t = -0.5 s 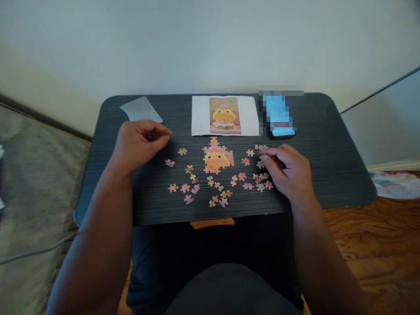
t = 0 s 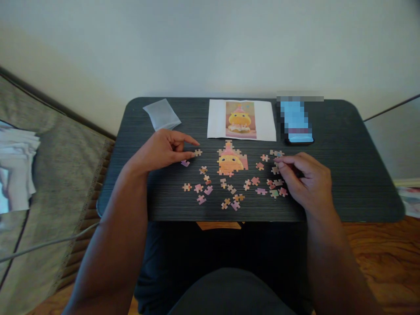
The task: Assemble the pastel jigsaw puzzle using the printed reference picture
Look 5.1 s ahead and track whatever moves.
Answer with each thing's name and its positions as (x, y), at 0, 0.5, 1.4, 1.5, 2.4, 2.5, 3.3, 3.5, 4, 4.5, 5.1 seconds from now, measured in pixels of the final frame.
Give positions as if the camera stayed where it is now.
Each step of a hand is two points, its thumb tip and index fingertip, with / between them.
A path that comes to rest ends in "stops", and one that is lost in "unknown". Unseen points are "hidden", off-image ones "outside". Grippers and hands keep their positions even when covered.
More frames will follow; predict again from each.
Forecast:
left hand: (196, 157)/(200, 147) (198, 155)/(200, 152) (199, 155)/(199, 153) (199, 155)/(199, 153) (199, 154)/(199, 152) (198, 155)/(198, 152) (203, 172)/(206, 168) (202, 173)/(206, 168) (204, 172)/(207, 169) (202, 172)/(205, 169) (199, 199)/(203, 189)
right hand: (281, 165)/(275, 163) (277, 171)/(267, 168) (275, 171)/(265, 168) (275, 170)/(265, 168) (283, 167)/(274, 167) (282, 167)/(273, 169) (284, 167)/(275, 168) stops

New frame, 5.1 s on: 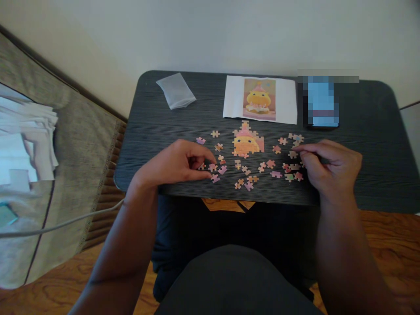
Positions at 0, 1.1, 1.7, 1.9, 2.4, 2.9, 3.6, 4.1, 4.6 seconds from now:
left hand: (213, 177)/(216, 168) (247, 206)/(252, 185) (248, 210)/(249, 183) (248, 210)/(249, 180) (226, 190)/(233, 165) (204, 171)/(209, 163) (201, 167)/(202, 160) (198, 163)/(199, 157) (199, 157)/(199, 150)
right hand: (303, 151)/(293, 151) (303, 150)/(291, 152) (306, 150)/(293, 151) (305, 151)/(292, 153) (305, 154)/(293, 156) (323, 146)/(307, 147) (352, 147)/(333, 145) (361, 148)/(341, 146) (338, 157)/(320, 155)

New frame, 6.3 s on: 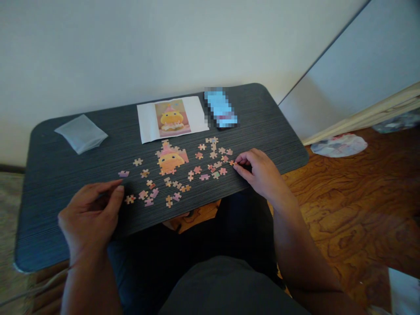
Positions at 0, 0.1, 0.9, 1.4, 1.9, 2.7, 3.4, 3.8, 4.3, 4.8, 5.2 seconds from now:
orange-pink jigsaw piece: (232, 163) (232, 163) (181, 169) (173, 172) (176, 170) (179, 169) (176, 170) stops
left hand: (123, 188)/(120, 182) (125, 189)/(120, 182) (123, 187)/(126, 181) (167, 176)/(171, 175) (175, 175)/(179, 174) (176, 176)/(179, 175) (171, 177)/(178, 174) (167, 179)/(178, 176) stops
right hand: (236, 165)/(237, 165) (237, 165)/(237, 165) (186, 169)/(186, 169) (182, 169)/(184, 169) (182, 167)/(186, 165) (190, 167)/(191, 170) stops

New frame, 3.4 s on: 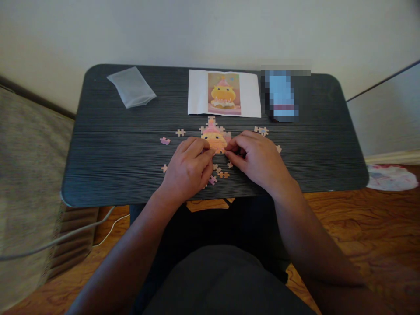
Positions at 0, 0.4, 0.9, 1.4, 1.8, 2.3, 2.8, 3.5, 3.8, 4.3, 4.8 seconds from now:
orange-pink jigsaw piece: (220, 151) (219, 151) (219, 151) (219, 151) (219, 151) (219, 153) (223, 157) (223, 156) (221, 158) (205, 161) (205, 156)
left hand: (211, 157)/(217, 156) (206, 158)/(217, 158) (206, 158)/(216, 159) (206, 158)/(218, 159) (206, 157)/(217, 158) (204, 157)/(215, 158) (200, 152)/(212, 151) (208, 154)/(214, 152) (217, 160)/(217, 161) (198, 162)/(197, 163) (198, 157)/(198, 161)
right hand: (229, 152)/(230, 154) (229, 151)/(229, 152) (229, 150)/(228, 150) (230, 151)/(229, 150) (228, 152)/(228, 153) (227, 154)/(227, 156) (231, 156)/(233, 160) (229, 156)/(232, 159) (227, 159)/(229, 161) (221, 167)/(218, 167) (214, 182)/(208, 172)

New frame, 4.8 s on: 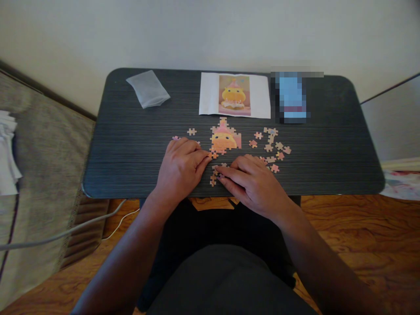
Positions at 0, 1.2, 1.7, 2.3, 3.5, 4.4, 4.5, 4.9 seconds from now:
left hand: (208, 156)/(207, 160) (212, 159)/(211, 161) (211, 158)/(209, 165) (215, 158)/(212, 168) (214, 161)/(211, 169) (215, 159)/(210, 166) (213, 159)/(211, 166) (211, 159)/(211, 164)
right hand: (223, 180)/(217, 170) (222, 162)/(221, 154) (228, 158)/(225, 153) (232, 157)/(229, 159) (234, 156)/(231, 159) (238, 155)/(236, 157) stops

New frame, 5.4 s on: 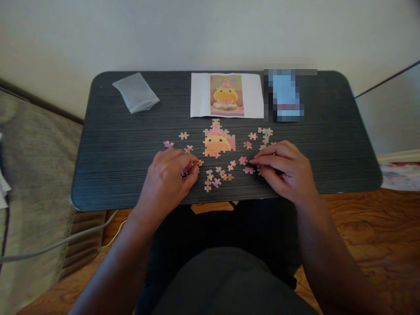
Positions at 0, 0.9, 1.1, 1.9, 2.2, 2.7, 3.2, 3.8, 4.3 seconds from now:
left hand: (194, 165)/(198, 168) (197, 168)/(204, 164) (197, 170)/(204, 165) (179, 134)/(183, 130) (179, 141)/(186, 134) (181, 140)/(183, 135) (182, 137)/(182, 135) (190, 127)/(190, 131) (192, 124)/(193, 128)
right hand: (262, 167)/(250, 163) (271, 137)/(258, 135) (264, 138)/(253, 135) (255, 141)/(254, 137) (255, 142)/(255, 137) (255, 142)/(255, 137) (256, 142)/(256, 138) (260, 139)/(257, 136) (259, 139)/(256, 137)

